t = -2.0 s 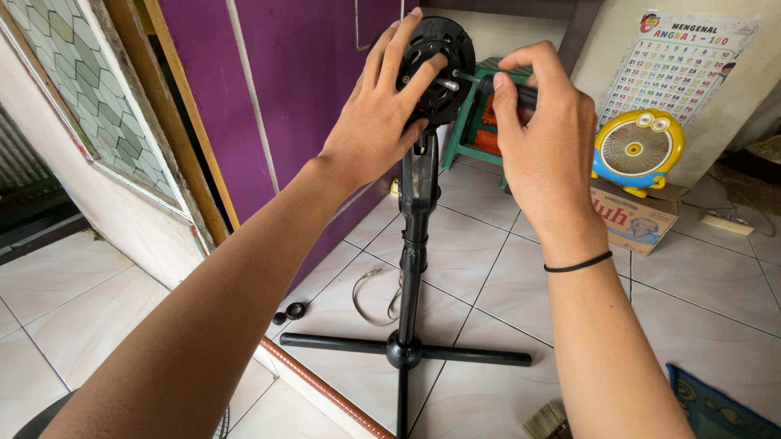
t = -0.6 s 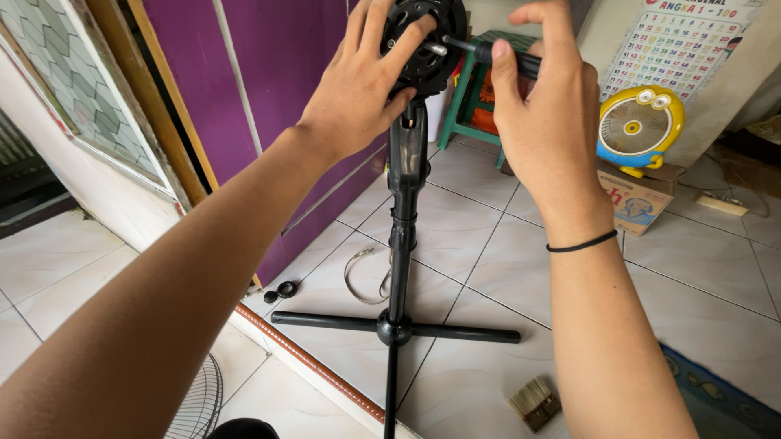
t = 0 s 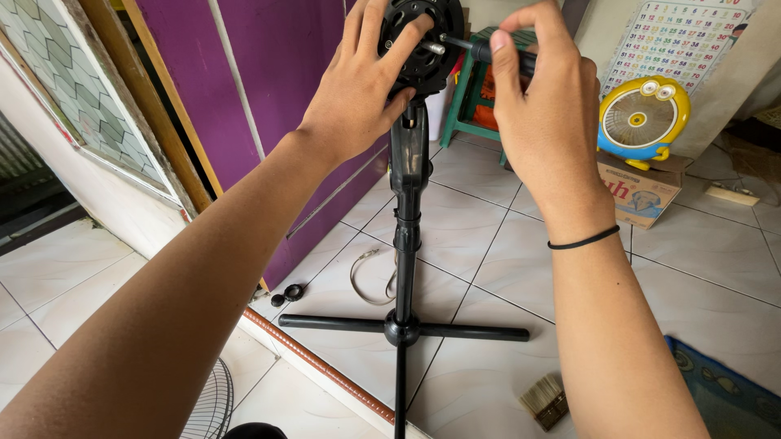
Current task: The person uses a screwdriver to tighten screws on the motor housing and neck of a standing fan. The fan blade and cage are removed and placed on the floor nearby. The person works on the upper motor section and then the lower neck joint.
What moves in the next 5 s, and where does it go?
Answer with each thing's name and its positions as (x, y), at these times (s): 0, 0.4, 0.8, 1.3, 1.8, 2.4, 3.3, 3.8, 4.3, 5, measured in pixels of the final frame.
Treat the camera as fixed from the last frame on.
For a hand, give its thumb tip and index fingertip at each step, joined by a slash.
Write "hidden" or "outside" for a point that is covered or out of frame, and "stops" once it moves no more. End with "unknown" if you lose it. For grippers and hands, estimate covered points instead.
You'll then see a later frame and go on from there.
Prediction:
left hand: (406, 90)/(428, 21) (408, 90)/(430, 19) (406, 88)/(430, 17) (406, 88)/(430, 18) (405, 86)/(430, 17) (407, 97)/(427, 2) (407, 108)/outside (410, 99)/outside (413, 103)/outside (418, 85)/(434, 18)
right hand: (491, 42)/(506, 25) (497, 43)/(502, 12) (495, 50)/(507, 17) (490, 38)/(500, 21) (495, 32)/(503, 32) (494, 28)/(499, 22) (498, 39)/(509, 23) (499, 36)/(509, 25) stops

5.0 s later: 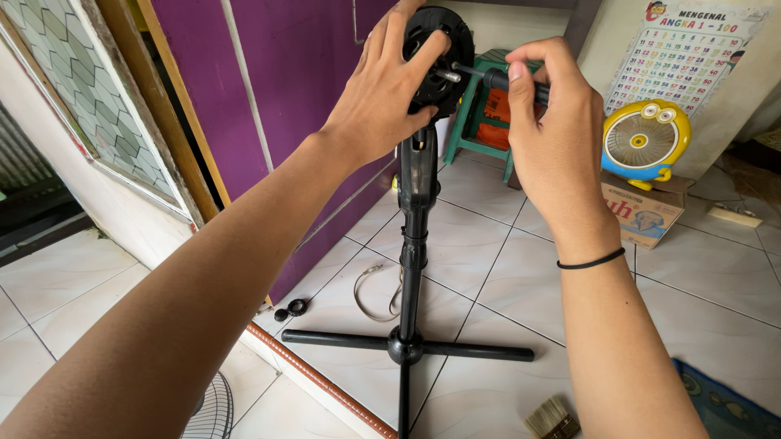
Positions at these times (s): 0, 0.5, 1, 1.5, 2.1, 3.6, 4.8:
black-handled screwdriver: (502, 80) (503, 75) (494, 79) (486, 86) (448, 79) hidden (482, 85)
right hand: (511, 66)/(514, 64) (499, 73)/(514, 53) (489, 73)/(498, 58) (489, 87)/(498, 84) (449, 92)/(464, 74) (481, 98)/(461, 73) (476, 94)/(472, 55)

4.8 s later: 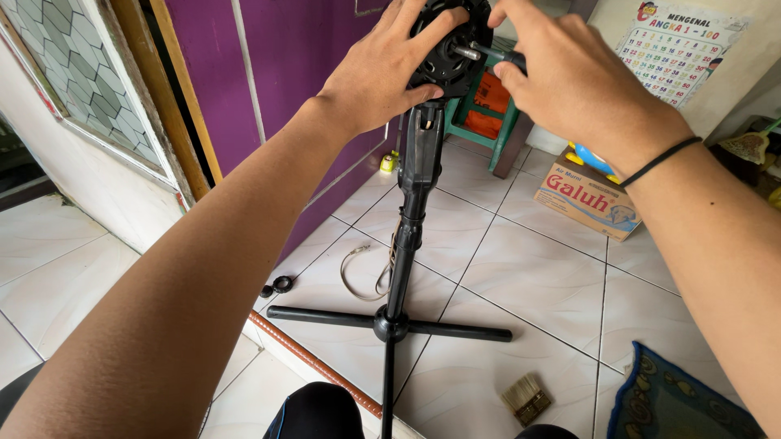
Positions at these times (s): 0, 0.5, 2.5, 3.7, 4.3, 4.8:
black-handled screwdriver: (505, 56) (492, 53) (485, 50) (501, 76) (483, 131) (462, 201)
left hand: (439, 97)/(463, 16) (437, 97)/(461, 14) (434, 92)/(425, 43) (437, 92)/(443, 31) (436, 137)/(438, 57) (423, 194)/(416, 129)
right hand: (499, 65)/(498, 24) (497, 69)/(476, 37) (497, 62)/(510, 65) (507, 84)/(480, 48) (476, 142)/(472, 91) (447, 202)/(461, 160)

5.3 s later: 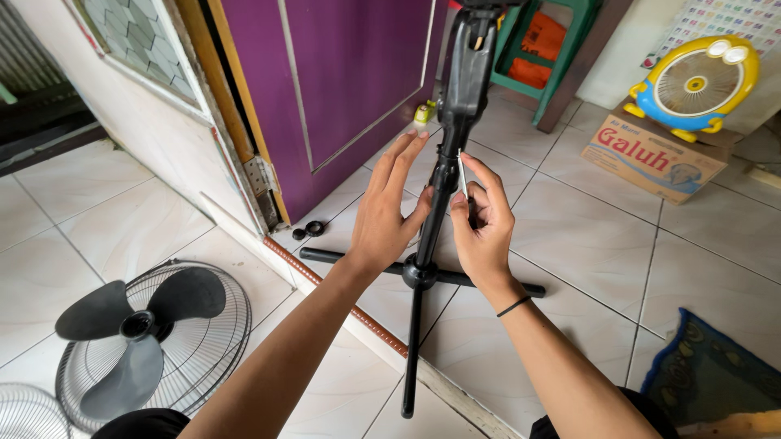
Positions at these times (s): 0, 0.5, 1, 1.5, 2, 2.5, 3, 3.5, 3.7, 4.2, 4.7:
black-handled screwdriver: (467, 198) (388, 216) (332, 265) (288, 239) (277, 236) (276, 238) (278, 239) (283, 232) (291, 226) (329, 204) (396, 182)
left hand: (432, 193)/(424, 135) (352, 217)/(336, 173) (286, 260)/(269, 226) (261, 252)/(242, 230) (258, 252)/(243, 238) (261, 253)/(246, 240) (263, 253)/(247, 238) (261, 251)/(246, 232) (265, 244)/(250, 222) (295, 210)/(282, 179) (355, 172)/(344, 132)
right hand: (455, 196)/(465, 155) (380, 217)/(375, 180) (326, 268)/(314, 241) (283, 245)/(269, 228) (274, 240)/(265, 230) (273, 243)/(262, 233) (274, 246)/(270, 232) (280, 237)/(275, 224) (283, 231)/(285, 215) (318, 210)/(322, 190) (385, 192)/(389, 164)

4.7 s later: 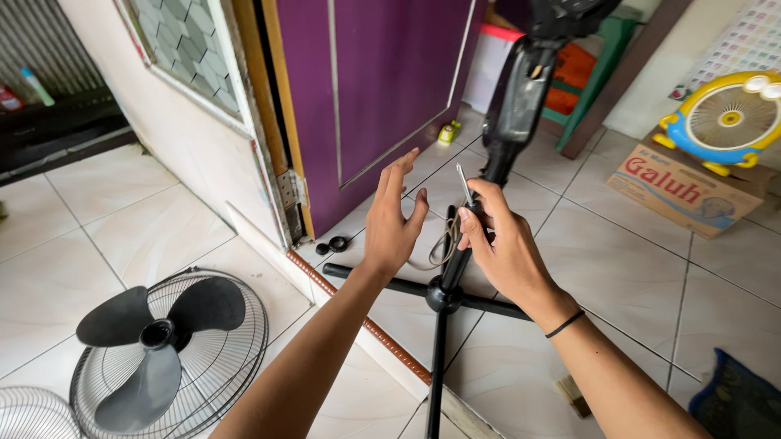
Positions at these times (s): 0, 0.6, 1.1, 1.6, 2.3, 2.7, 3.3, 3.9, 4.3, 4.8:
black-handled screwdriver: (472, 206) (609, 149) (689, 28) outside outside outside outside outside outside outside
left hand: (423, 192)/(416, 149) (575, 58)/outside (572, 46)/outside (570, 48)/outside (571, 56)/outside (570, 56)/outside (568, 57)/outside (569, 61)/outside (564, 61)/outside (562, 58)/outside
right hand: (459, 216)/(464, 186) (589, 160)/(602, 122) (662, 39)/(671, 5) (632, 13)/outside (650, 1)/outside outside outside outside outside outside

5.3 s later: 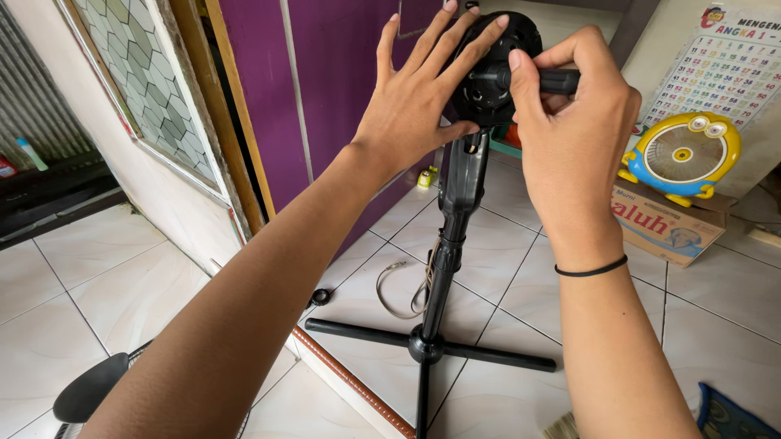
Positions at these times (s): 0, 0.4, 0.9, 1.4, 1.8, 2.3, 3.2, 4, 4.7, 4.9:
black-handled screwdriver: (532, 79) (522, 81) (526, 85) (539, 85) (551, 92) (542, 91) (528, 87) (537, 89) (535, 83) (532, 85)
left hand: (471, 135)/(500, 25) (470, 137)/(497, 32) (470, 130)/(494, 27) (472, 130)/(491, 29) (473, 129)/(488, 28) (471, 131)/(492, 26) (469, 134)/(496, 17) (472, 135)/(494, 26) (471, 134)/(468, 29) (475, 141)/(464, 34)
right hand: (517, 58)/(542, 80) (528, 48)/(543, 78) (522, 59)/(542, 76) (532, 75)/(557, 65) (532, 72)/(551, 69) (523, 76)/(546, 64) (523, 75)/(540, 68) (526, 78)/(544, 69) (527, 76)/(545, 70) (529, 71)/(541, 69)

